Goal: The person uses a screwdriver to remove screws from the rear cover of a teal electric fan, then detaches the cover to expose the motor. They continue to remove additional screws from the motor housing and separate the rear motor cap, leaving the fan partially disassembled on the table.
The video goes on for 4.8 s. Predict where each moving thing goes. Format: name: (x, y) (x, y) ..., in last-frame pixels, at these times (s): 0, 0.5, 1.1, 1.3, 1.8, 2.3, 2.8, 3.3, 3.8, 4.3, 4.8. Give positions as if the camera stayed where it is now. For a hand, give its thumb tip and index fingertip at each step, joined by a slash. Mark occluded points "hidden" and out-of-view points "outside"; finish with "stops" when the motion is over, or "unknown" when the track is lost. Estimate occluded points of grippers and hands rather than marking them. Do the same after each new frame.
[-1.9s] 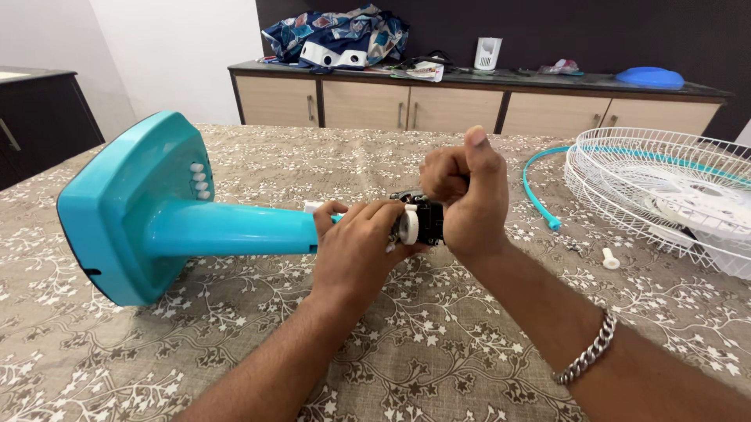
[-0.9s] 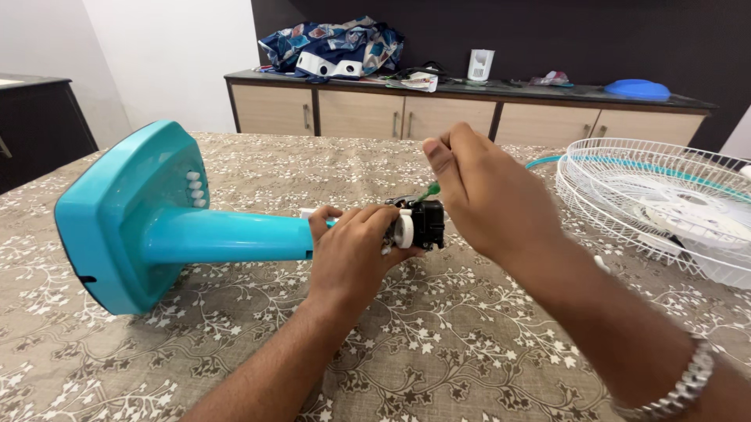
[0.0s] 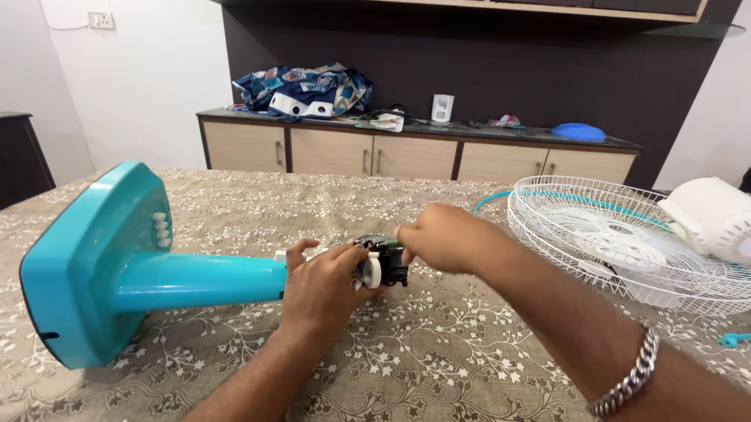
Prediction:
green-handled screwdriver: (392, 244) (392, 242) (390, 244) (387, 245) (388, 244) (388, 246) (390, 234) (391, 243) (388, 229) (399, 224) (384, 231)
right hand: (397, 233)/(409, 264) (401, 235)/(411, 265) (405, 239)/(415, 267) (401, 242)/(413, 268) (402, 237)/(419, 263) (396, 238)/(418, 261) (393, 238)/(428, 244) (392, 229)/(409, 227) (379, 237)/(382, 223) (397, 234)/(392, 212) (387, 231)/(376, 216)

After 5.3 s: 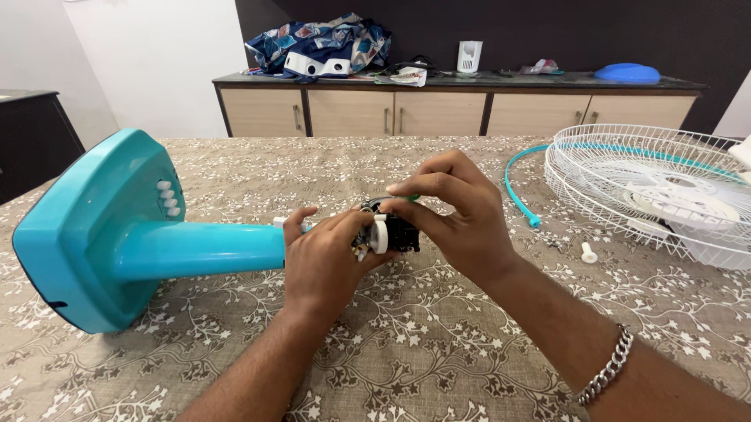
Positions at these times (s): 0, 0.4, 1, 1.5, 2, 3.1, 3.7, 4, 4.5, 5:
green-handled screwdriver: (411, 197) (413, 193) (406, 186) (410, 171) (383, 182) (425, 180) (420, 189) (421, 188) (412, 187) (406, 199)
right hand: (390, 207)/(392, 186) (395, 197)/(394, 176) (405, 201)/(395, 166) (387, 201)/(394, 194) (386, 220)/(391, 209) (419, 187)/(427, 175) (417, 200)/(421, 179) (409, 199)/(423, 179) (399, 206)/(411, 158) (414, 203)/(400, 182)

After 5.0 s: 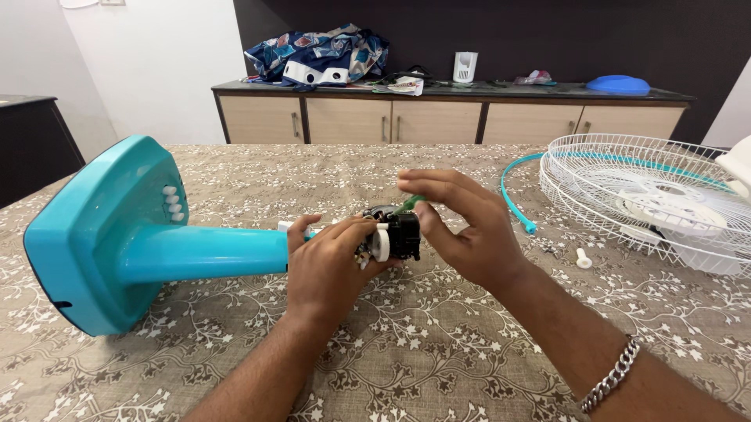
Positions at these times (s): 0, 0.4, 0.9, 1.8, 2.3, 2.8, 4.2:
green-handled screwdriver: (410, 204) (419, 199) (417, 209) (425, 169) (393, 187) (409, 168) (384, 194)
right hand: (417, 208)/(404, 188) (422, 202)/(414, 178) (423, 211)/(408, 199) (392, 195)/(426, 196) (385, 220)/(406, 208) (390, 188)/(420, 190) (394, 227)/(396, 213)

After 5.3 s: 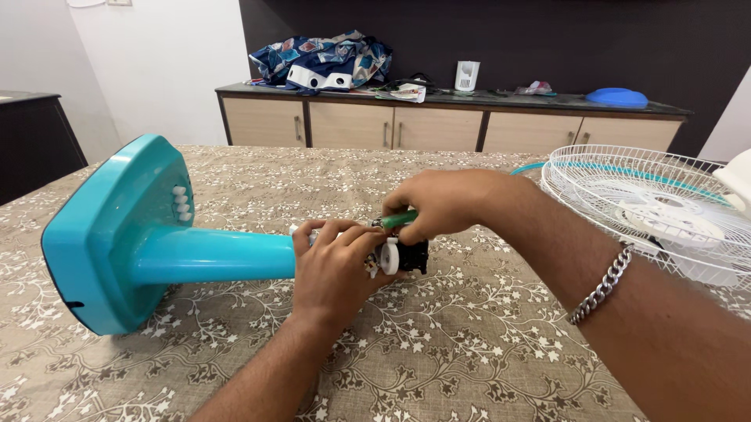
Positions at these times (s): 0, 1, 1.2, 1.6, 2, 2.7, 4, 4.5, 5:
green-handled screwdriver: (399, 219) (396, 218) (398, 220) (400, 217) (401, 214) (502, 197) (441, 232) (440, 227) (448, 227)
left hand: (400, 278)/(383, 239) (401, 279)/(383, 240) (401, 278)/(383, 240) (398, 279)/(383, 241) (397, 279)/(383, 240) (399, 279)/(384, 242) (400, 268)/(377, 224) (401, 266)/(375, 215) (390, 258)/(381, 214)
right hand: (413, 239)/(404, 230) (409, 230)/(397, 225) (411, 235)/(400, 222) (420, 245)/(414, 230) (409, 246)/(405, 234) (486, 219)/(491, 215) (429, 225)/(425, 250) (429, 216)/(423, 240) (440, 218)/(428, 237)

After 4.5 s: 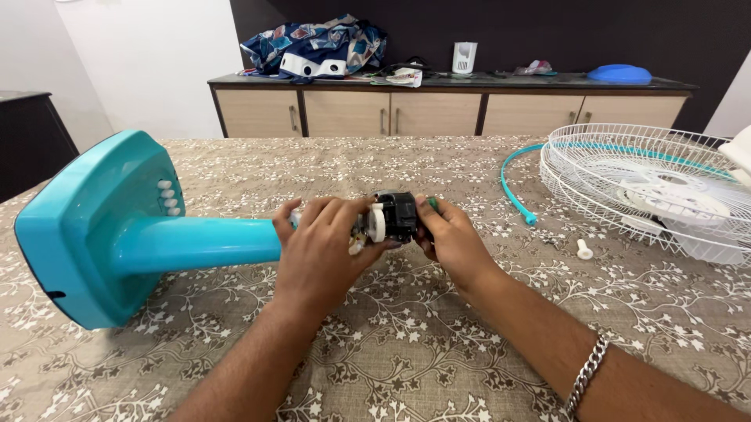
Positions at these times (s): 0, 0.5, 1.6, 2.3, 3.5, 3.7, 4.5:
teal fan body with exposed motor: (184, 243) (184, 241) (187, 230) (231, 220) (296, 178) (282, 176) (267, 173)
green-handled screwdriver: (433, 207) (442, 207) (427, 240) (444, 217) (453, 231) (423, 238) (439, 223)
left hand: (394, 248)/(365, 198) (383, 241)/(372, 196) (369, 235)/(366, 203) (372, 247)/(379, 221) (377, 198)/(406, 210) (354, 204)/(380, 205) (332, 204)/(365, 202)
right hand: (422, 197)/(417, 221) (433, 198)/(422, 218) (412, 199)/(407, 238) (417, 192)/(394, 209) (444, 214)/(425, 221) (432, 218)/(398, 229) (434, 219)/(429, 216)

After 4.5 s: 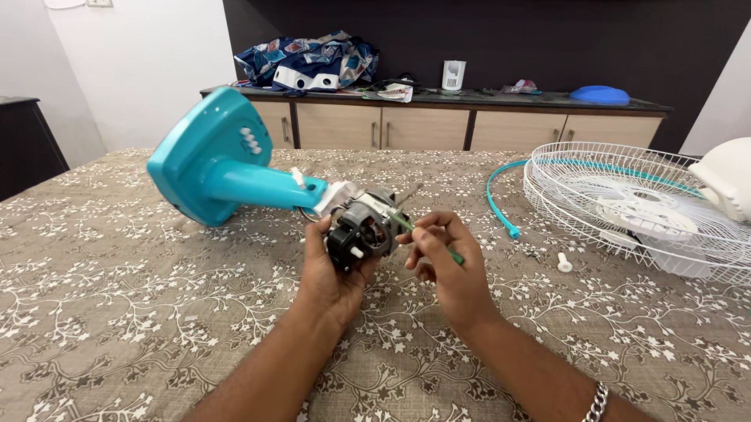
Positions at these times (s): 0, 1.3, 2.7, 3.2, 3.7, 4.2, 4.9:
green-handled screwdriver: (428, 238) (378, 248) (375, 265) (375, 265) (370, 256) (367, 257) (366, 249)
right hand: (423, 234)/(418, 230) (385, 255)/(372, 247) (386, 261)/(358, 265) (386, 259)/(359, 267) (382, 264)/(365, 261) (379, 268)/(366, 261) (382, 254)/(364, 261)

